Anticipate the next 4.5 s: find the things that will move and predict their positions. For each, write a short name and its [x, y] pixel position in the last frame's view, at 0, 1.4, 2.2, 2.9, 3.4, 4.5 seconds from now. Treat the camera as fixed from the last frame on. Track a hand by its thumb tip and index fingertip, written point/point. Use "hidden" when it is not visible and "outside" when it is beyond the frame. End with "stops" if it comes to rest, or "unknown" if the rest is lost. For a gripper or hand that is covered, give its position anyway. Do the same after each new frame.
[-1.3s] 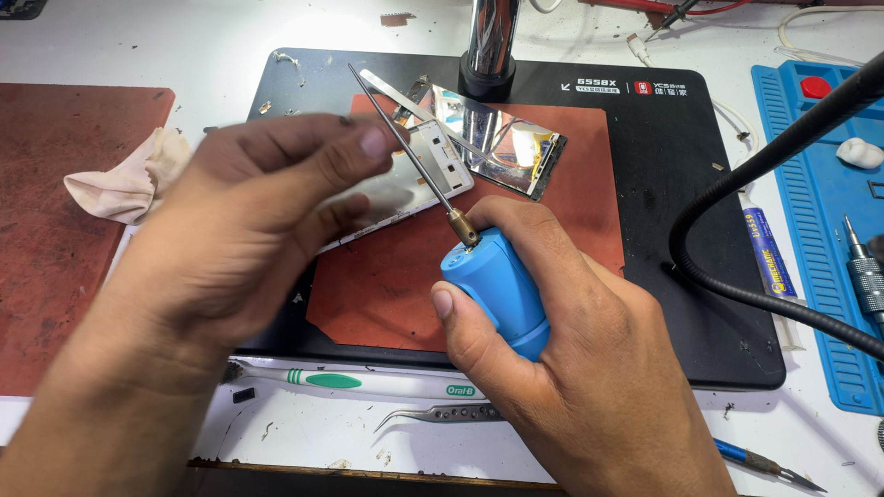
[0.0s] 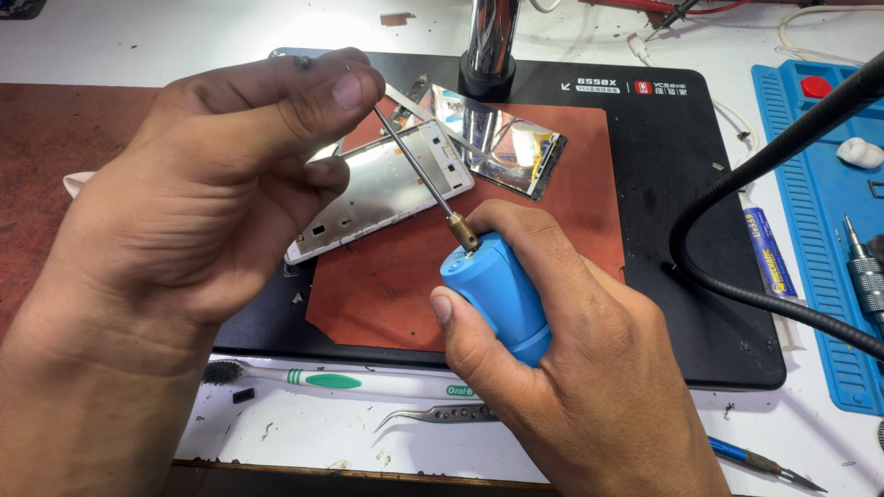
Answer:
blue rotary glue remover tool with metal rod: [493, 290] [491, 290] [501, 291] [452, 301] [482, 286] [482, 287]
white phone frame with metal plate: [370, 192] [370, 192] [327, 132] [377, 169] [308, 209] [321, 167]
left hand: [340, 86]/[367, 87] [308, 214]/[202, 8] [257, 185]/[225, 84] [321, 228]/[275, 130] [208, 133]/[241, 125] [282, 126]/[306, 76]
right hand: [443, 306]/[473, 223] [443, 305]/[471, 224] [446, 300]/[482, 223] [425, 337]/[434, 220] [442, 312]/[464, 211] [448, 305]/[492, 227]

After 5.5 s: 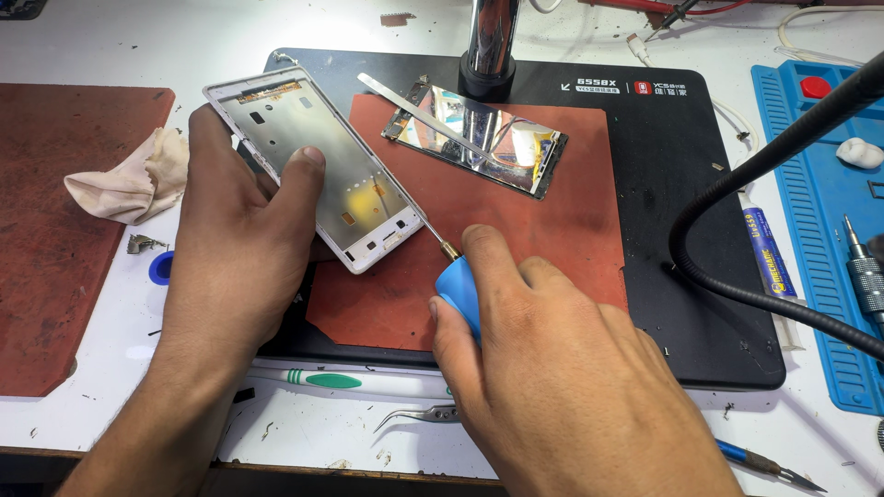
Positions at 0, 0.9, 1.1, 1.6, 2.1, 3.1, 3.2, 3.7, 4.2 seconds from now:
blue rotary glue remover tool with metal rod: [464, 293] [446, 287] [444, 286] [444, 284] [441, 284] [427, 264] [423, 263] [408, 242] [387, 201]
left hand: [312, 155]/[277, 140] [310, 158]/[279, 153] [313, 159]/[279, 161] [311, 159]/[275, 170] [313, 159]/[278, 165] [317, 160]/[281, 169] [316, 159]/[280, 167] [317, 158]/[285, 165] [312, 159]/[279, 162]
right hand: [442, 317]/[488, 262] [429, 312]/[481, 294] [428, 310]/[480, 292] [428, 309]/[479, 288] [426, 308]/[479, 290] [418, 292]/[464, 269] [414, 286]/[459, 271] [409, 270]/[445, 241] [395, 235]/[424, 210]

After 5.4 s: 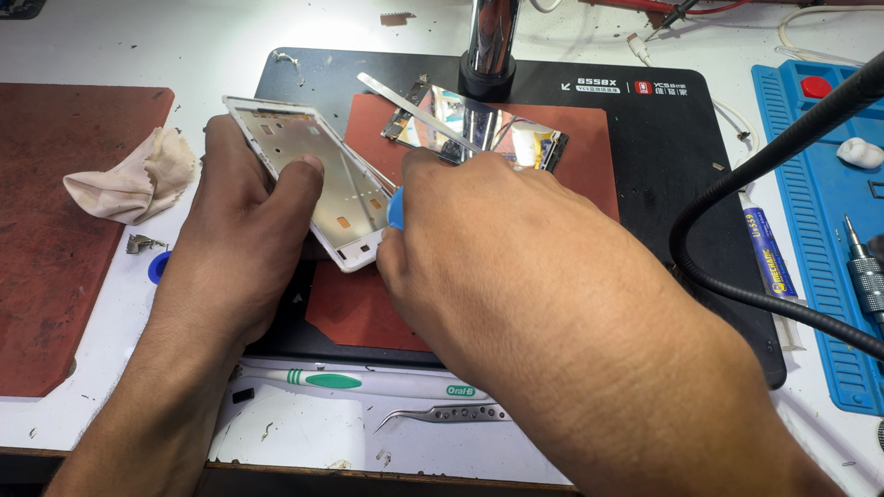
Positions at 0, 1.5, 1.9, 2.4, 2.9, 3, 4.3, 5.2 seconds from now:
blue rotary glue remover tool with metal rod: [396, 211] [436, 246] [448, 284] [431, 281] [417, 257] [415, 250] [405, 281] [417, 306]
white phone frame with metal plate: [316, 182] [320, 187] [306, 174] [290, 163] [288, 162] [288, 161] [276, 175] [332, 218]
left hand: [311, 160]/[286, 161] [313, 157]/[296, 139] [313, 153]/[282, 98] [297, 154]/[261, 83] [299, 163]/[260, 95] [300, 161]/[261, 96] [281, 150]/[260, 109] [269, 95]/[289, 68]
right hand: [512, 294]/[503, 258] [432, 264]/[487, 267] [413, 290]/[454, 274] [411, 295]/[450, 258] [385, 259]/[424, 257] [388, 258]/[426, 258] [361, 297]/[407, 250] [378, 324]/[405, 251]

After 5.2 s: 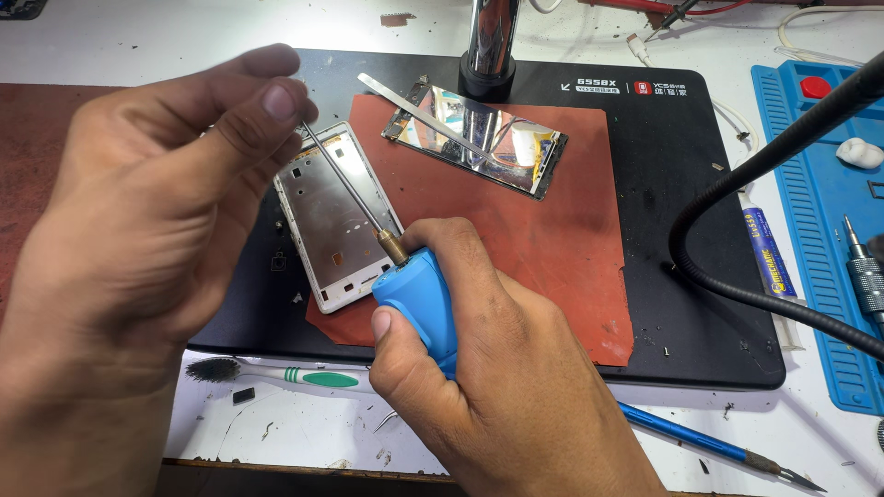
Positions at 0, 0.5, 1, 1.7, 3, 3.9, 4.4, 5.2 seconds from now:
blue rotary glue remover tool with metal rod: [420, 304] [435, 306] [431, 301] [460, 340] [465, 305] [455, 317] stops
white phone frame with metal plate: [336, 215] [336, 215] [336, 215] [340, 215] [356, 242] [329, 225] stops
left hand: [275, 95]/[293, 69] outside [275, 80]/[293, 39] [343, 245]/[306, 137] [332, 212]/[354, 206] [298, 178]/[320, 168] stops
right hand: [381, 321]/[409, 249] [397, 314]/[419, 256] [393, 307]/[419, 260] [431, 357]/[468, 265] [424, 318]/[453, 250] [448, 355]/[478, 247] [442, 347]/[470, 253] [441, 343]/[463, 275]

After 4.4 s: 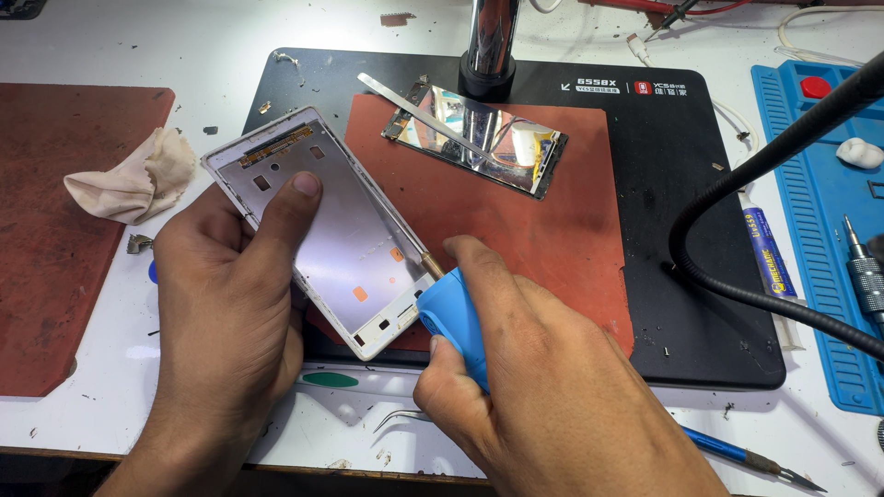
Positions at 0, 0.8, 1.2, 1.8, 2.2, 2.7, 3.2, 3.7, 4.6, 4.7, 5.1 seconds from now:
left hand: [304, 181]/[319, 170] [302, 185]/[317, 174] [305, 188]/[322, 178] [303, 190]/[321, 177] [309, 192]/[324, 177] stops
right hand: [442, 351]/[469, 256] [440, 347]/[462, 278] [440, 350]/[461, 288] [444, 352]/[467, 254] [432, 346]/[453, 287] [420, 332]/[459, 270] [421, 330]/[460, 286] [421, 330]/[455, 279] [414, 326]/[455, 293] [412, 324]/[454, 289] [419, 330]/[459, 297]

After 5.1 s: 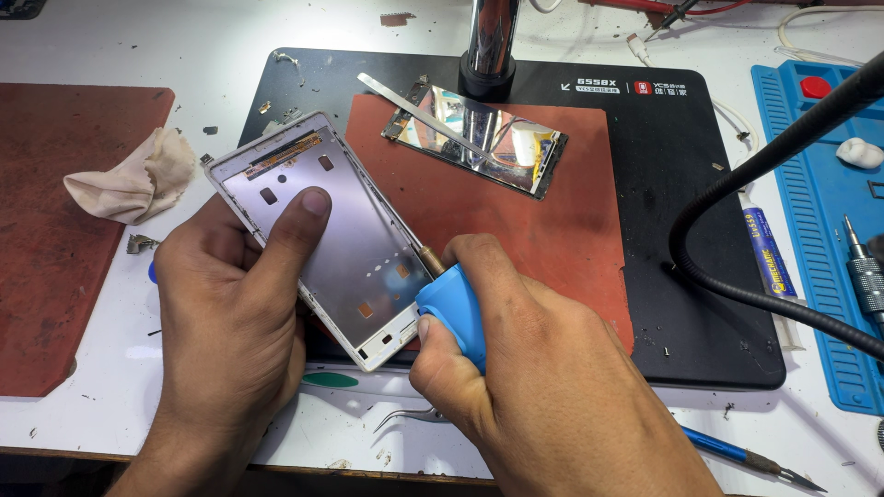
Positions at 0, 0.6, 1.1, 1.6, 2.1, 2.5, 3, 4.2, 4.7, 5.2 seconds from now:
left hand: [313, 196]/[320, 172] [311, 194]/[318, 166] [314, 196]/[322, 170] [315, 197]/[323, 171] [316, 202]/[327, 178] [315, 198]/[325, 170] [308, 196]/[315, 171] [292, 191]/[306, 175] stops
right hand: [419, 331]/[459, 297] [424, 326]/[458, 276] [422, 328]/[456, 274] [419, 328]/[454, 282] [411, 323]/[454, 279] [419, 328]/[457, 273] [424, 338]/[464, 306] [427, 349]/[456, 270] [424, 344]/[455, 293] [424, 347]/[454, 303]

